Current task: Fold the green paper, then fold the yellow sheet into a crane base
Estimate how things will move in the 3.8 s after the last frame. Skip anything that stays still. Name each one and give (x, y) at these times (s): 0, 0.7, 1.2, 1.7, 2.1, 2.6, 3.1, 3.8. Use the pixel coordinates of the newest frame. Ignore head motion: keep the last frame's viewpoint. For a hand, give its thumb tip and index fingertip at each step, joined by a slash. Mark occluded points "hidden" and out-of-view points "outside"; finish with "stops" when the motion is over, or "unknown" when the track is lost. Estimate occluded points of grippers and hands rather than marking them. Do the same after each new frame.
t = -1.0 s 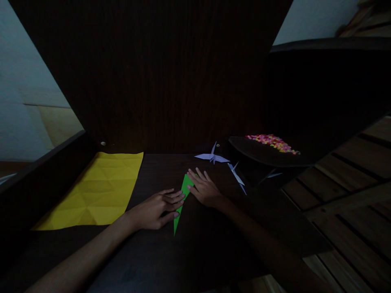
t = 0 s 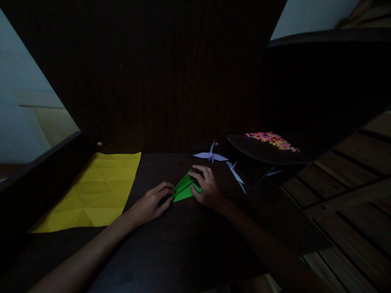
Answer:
left hand: (172, 199)/(177, 196) (171, 197)/(177, 199) (171, 196)/(170, 199) (168, 194)/(164, 200) (163, 191)/(162, 197) (158, 190)/(161, 196) (158, 189)/(159, 195) (165, 187)/(165, 188)
right hand: (192, 186)/(186, 174) (187, 187)/(183, 189) (191, 186)/(189, 189) (193, 184)/(192, 186) (194, 184)/(192, 186) (193, 183)/(190, 184) (193, 183)/(189, 186) (191, 182)/(189, 179)

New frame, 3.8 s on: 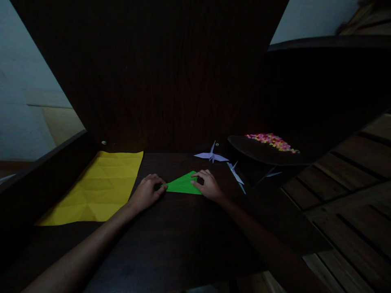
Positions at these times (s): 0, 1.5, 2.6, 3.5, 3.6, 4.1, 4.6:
left hand: (167, 185)/(166, 187) (166, 185)/(165, 186) (164, 186)/(163, 189) (174, 191)/(173, 191) (174, 191)/(173, 189) (172, 191)/(171, 188) (160, 194)/(162, 189)
right hand: (192, 182)/(190, 179) (192, 182)/(190, 178) (194, 182)/(191, 181) (183, 192)/(186, 186) (182, 191)/(185, 186) (190, 189)/(191, 183) (192, 189)/(191, 183)

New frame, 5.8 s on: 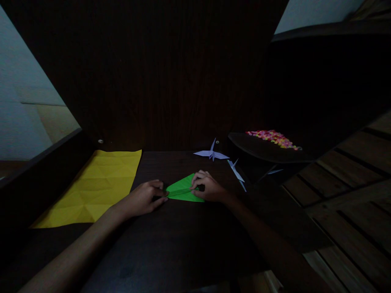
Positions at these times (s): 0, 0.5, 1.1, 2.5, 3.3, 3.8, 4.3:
green folded paper: (183, 190) (185, 189) (186, 186) (186, 181) (185, 167) (188, 162) (191, 159)
left hand: (167, 198)/(166, 202) (164, 193)/(161, 197) (156, 185)/(156, 191) (166, 181)/(166, 179) (168, 165)/(175, 165) (174, 160)/(180, 160) (180, 158)/(184, 155)
right hand: (193, 192)/(191, 193) (192, 188)/(192, 187) (194, 183)/(193, 185) (205, 174)/(199, 178) (199, 180)/(195, 187) (196, 182)/(193, 189) (196, 183)/(193, 190)

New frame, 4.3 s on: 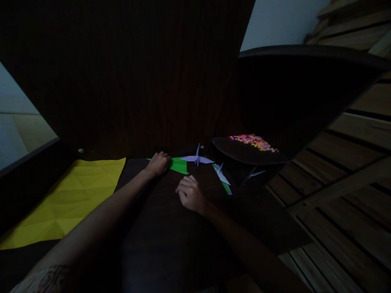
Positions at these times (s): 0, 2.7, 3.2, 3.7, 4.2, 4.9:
green folded paper: (176, 165) (157, 155) stops
yellow creased paper sheet: (70, 199) hidden (105, 202) (128, 211) (135, 205) (146, 200)
right hand: (180, 189)/(177, 197) (171, 195)/(166, 195) (167, 193)/(164, 190) (168, 191)/(174, 176) (168, 193)/(177, 174) (174, 186)/(183, 170)

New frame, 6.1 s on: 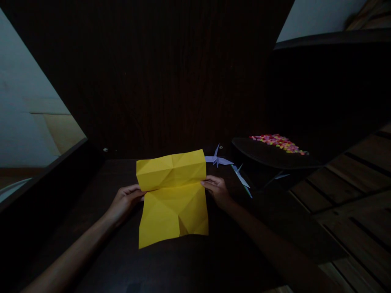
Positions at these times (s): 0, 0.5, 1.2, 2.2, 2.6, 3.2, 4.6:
yellow creased paper sheet: (174, 195) (176, 206) (175, 208) (177, 209) (177, 206) (177, 206) (174, 210)
left hand: (148, 192)/(149, 190) (156, 194)/(156, 191) (170, 220)/(175, 195) (170, 223)/(175, 197) (169, 222)/(173, 195) (168, 224)/(179, 202) (169, 224)/(177, 198)
right hand: (200, 183)/(200, 181) (200, 185)/(197, 182) (178, 216)/(172, 194) (182, 210)/(184, 185) (187, 202)/(189, 183) (192, 197)/(190, 175) (181, 223)/(175, 196)

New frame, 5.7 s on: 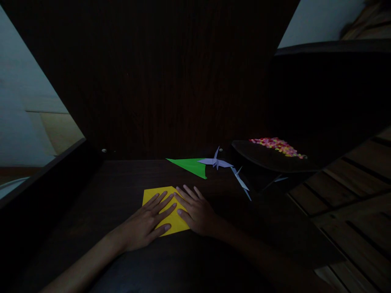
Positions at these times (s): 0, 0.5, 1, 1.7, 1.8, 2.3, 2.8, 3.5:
left hand: (168, 229)/(178, 206) (163, 208)/(154, 184) (163, 206)/(157, 182) (166, 213)/(170, 196) (168, 218)/(175, 203) (169, 229)/(179, 213) (168, 235)/(179, 216) (166, 239)/(176, 217)
right hand: (178, 212)/(173, 195) (179, 213)/(174, 196) (181, 214)/(175, 196) (180, 214)/(174, 195) (180, 214)/(174, 195) (180, 214)/(174, 195) (180, 215)/(173, 197) (182, 239)/(172, 203)

